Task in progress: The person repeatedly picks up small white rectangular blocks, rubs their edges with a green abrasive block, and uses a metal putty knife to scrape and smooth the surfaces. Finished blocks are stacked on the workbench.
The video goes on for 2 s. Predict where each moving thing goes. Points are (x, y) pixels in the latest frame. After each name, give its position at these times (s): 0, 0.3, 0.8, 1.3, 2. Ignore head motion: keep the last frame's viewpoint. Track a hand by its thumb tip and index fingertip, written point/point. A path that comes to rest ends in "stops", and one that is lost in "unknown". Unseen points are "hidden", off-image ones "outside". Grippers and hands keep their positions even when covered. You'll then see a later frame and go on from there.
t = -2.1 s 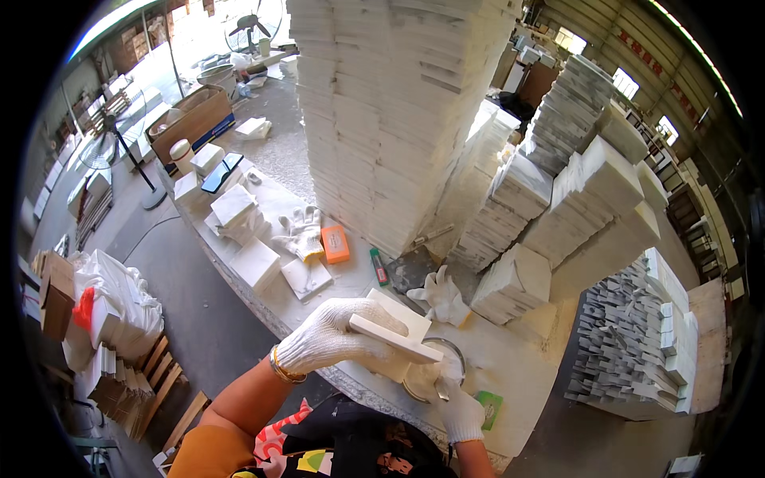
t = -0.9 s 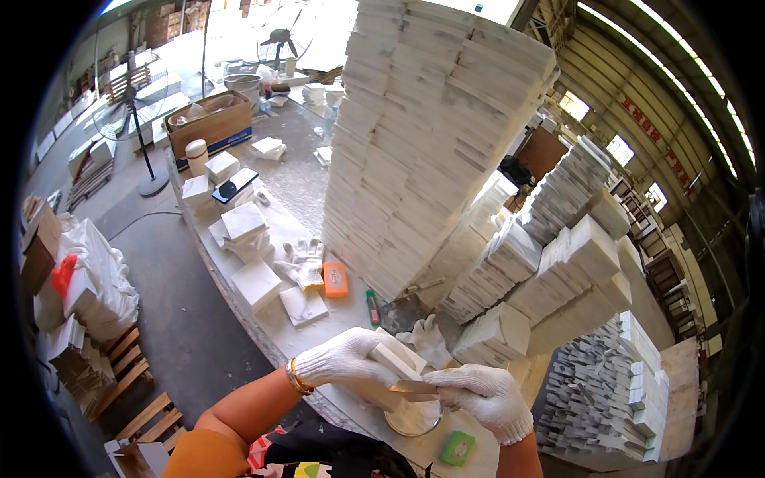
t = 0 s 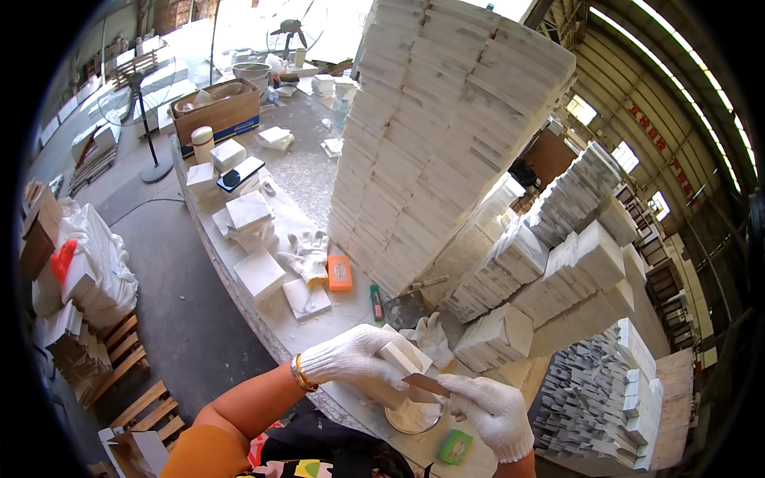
white square marble tile: (403, 370) (405, 375) (407, 379) (397, 376) (390, 383)
metal putty knife blade: (430, 386) (428, 377) (451, 385) (455, 413) (475, 416)
left hand: (401, 383)/(412, 360) (403, 386)/(410, 362) (397, 389)/(408, 369) (392, 387)/(403, 365) (384, 396)/(391, 376)
right hand: (459, 401)/(446, 379) (456, 401)/(448, 380) (481, 406)/(483, 382) (438, 402)/(443, 380) (469, 432)/(474, 417)

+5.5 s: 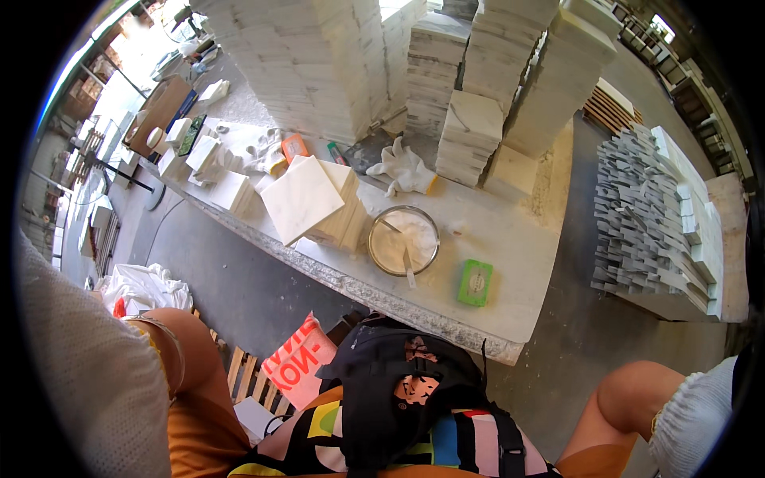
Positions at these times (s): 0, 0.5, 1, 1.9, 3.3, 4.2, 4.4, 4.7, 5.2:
white square marble tile: (301, 201) (301, 201) (301, 201) (291, 207) (439, 264) (410, 252) (406, 258) (384, 250) (387, 261)
left hand: (238, 468)/(104, 385) (204, 451)/(67, 348) (196, 239)/(159, 159) (299, 245)/(281, 198) (415, 247)/(437, 256) (405, 255)/(424, 237) (414, 267)/(428, 256) (416, 277)/(424, 266) (404, 265)/(420, 261)

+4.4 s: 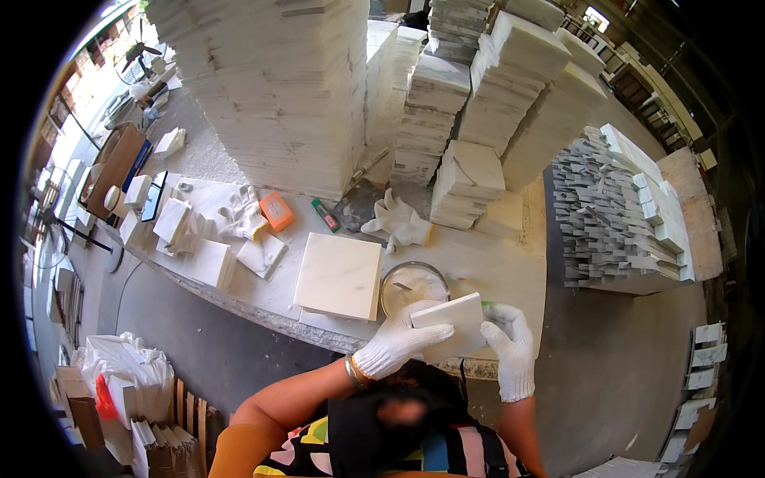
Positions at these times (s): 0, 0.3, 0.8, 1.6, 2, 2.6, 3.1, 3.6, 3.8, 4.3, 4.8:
white square marble tile: (448, 326) (437, 328) (442, 337) (447, 331) (443, 329) (451, 337) (463, 329) (453, 345) (403, 331) (351, 284) (355, 290)
left hand: (449, 329)/(451, 312) (449, 336)/(448, 322) (442, 330)/(447, 320) (440, 318)/(448, 310) (438, 317)/(446, 308) (445, 325)/(457, 314) (443, 333)/(454, 323) (441, 350)/(444, 321) (400, 316)/(407, 274) (353, 273)/(348, 224) (351, 337)/(364, 260)
right hand: (483, 327)/(492, 307) (435, 305)/(458, 263) (498, 294)/(491, 284) (484, 312)/(464, 311) (478, 352)/(467, 329) (473, 333)/(461, 322) (489, 329)/(477, 313) (486, 337)/(477, 324) (439, 348)/(433, 343) (384, 308)/(377, 321) (478, 310)/(495, 295)

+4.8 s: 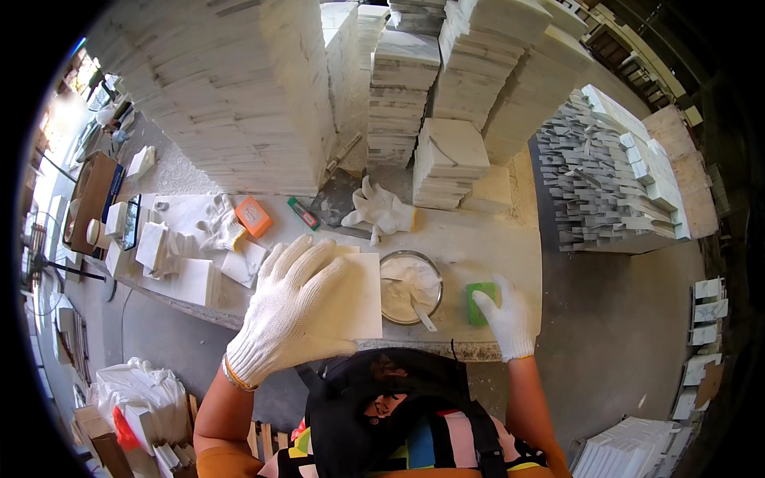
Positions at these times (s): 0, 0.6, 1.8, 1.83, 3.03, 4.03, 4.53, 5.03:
white square marble tile: (343, 296) (344, 300) (354, 300) (354, 300) (355, 293) (371, 301) (356, 294) (350, 293)
green abrasive block: (482, 302) (457, 271) (395, 272) (399, 276) (425, 245) (480, 292) (450, 283) (396, 287)
left hand: (345, 345)/(348, 265) (362, 348)/(350, 263) (356, 343)/(349, 264) (356, 343)/(349, 265) (369, 328)/(352, 263) (363, 319)/(383, 263) (352, 321)/(363, 256) (353, 339)/(344, 256)
right hand: (476, 296)/(493, 278) (453, 291)/(469, 237) (402, 310)/(405, 270) (407, 311)/(408, 272) (433, 268)/(443, 220) (479, 310)/(494, 273) (451, 310)/(458, 260) (410, 324)/(407, 273)

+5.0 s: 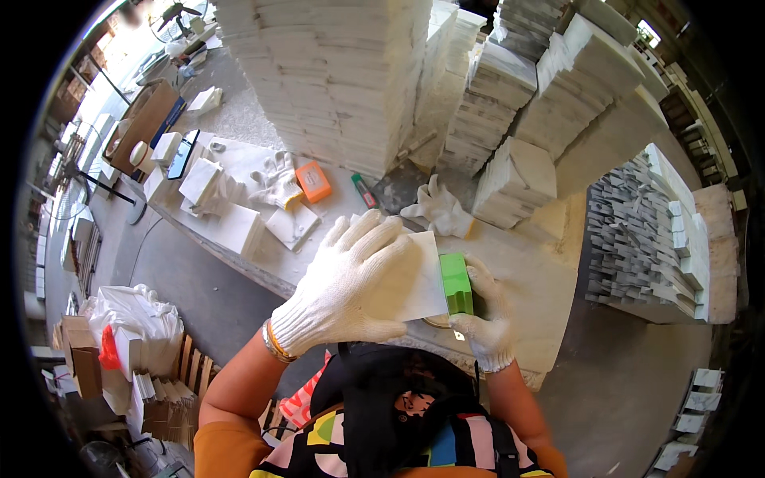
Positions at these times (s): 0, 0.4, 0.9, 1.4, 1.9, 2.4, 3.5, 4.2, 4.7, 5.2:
white square marble tile: (404, 280) (403, 278) (406, 277) (406, 276) (401, 277) (400, 277) (406, 273) (398, 272) (509, 314) (495, 348)
green abrasive block: (455, 284) (454, 285) (487, 279) (477, 280) (457, 292) (444, 295) (487, 290) (523, 330) (533, 319) (533, 319)
left hand: (393, 325)/(409, 242) (392, 325)/(410, 241) (394, 324)/(406, 239) (392, 322)/(407, 242) (391, 323)/(407, 243) (394, 323)/(410, 240) (392, 323)/(405, 236) (373, 308)/(410, 232) (492, 348)/(526, 283) (499, 348)/(481, 331)
right hand: (447, 325)/(460, 275) (444, 332)/(461, 284) (475, 316)/(495, 263) (458, 329)/(477, 273) (448, 335)/(470, 286) (442, 338)/(458, 299) (480, 329)/(500, 287) (519, 334)/(537, 319) (537, 336)/(506, 324) (528, 342)/(510, 340)

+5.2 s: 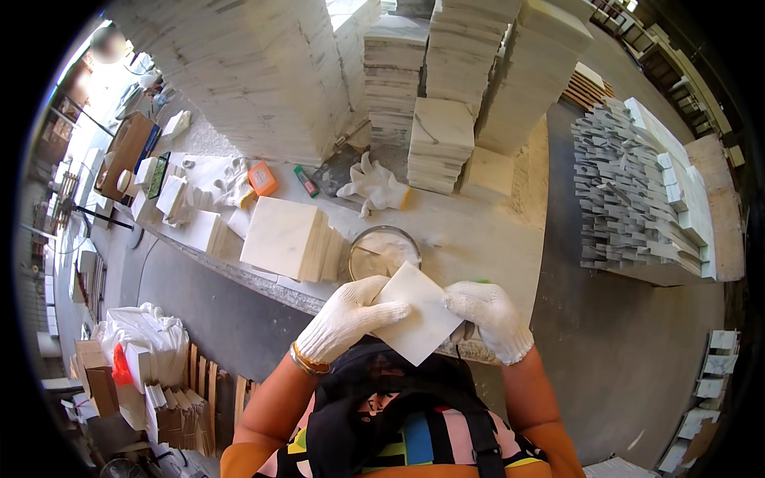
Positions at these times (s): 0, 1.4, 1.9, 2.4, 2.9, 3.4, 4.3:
white square marble tile: (415, 313) (411, 322) (408, 318) (421, 307) (423, 299) (429, 286) (466, 253)
left hand: (409, 312)/(404, 298) (397, 331)/(390, 309) (394, 324)/(393, 305) (371, 287)/(398, 289) (382, 292)/(402, 291) (400, 321)/(387, 284) (312, 325)/(305, 293)
right hand: (449, 305)/(437, 305) (456, 301)/(439, 285) (464, 312)/(445, 284) (453, 306)/(435, 293) (457, 295)/(440, 285) (461, 285)/(444, 281) (492, 258)/(478, 253)

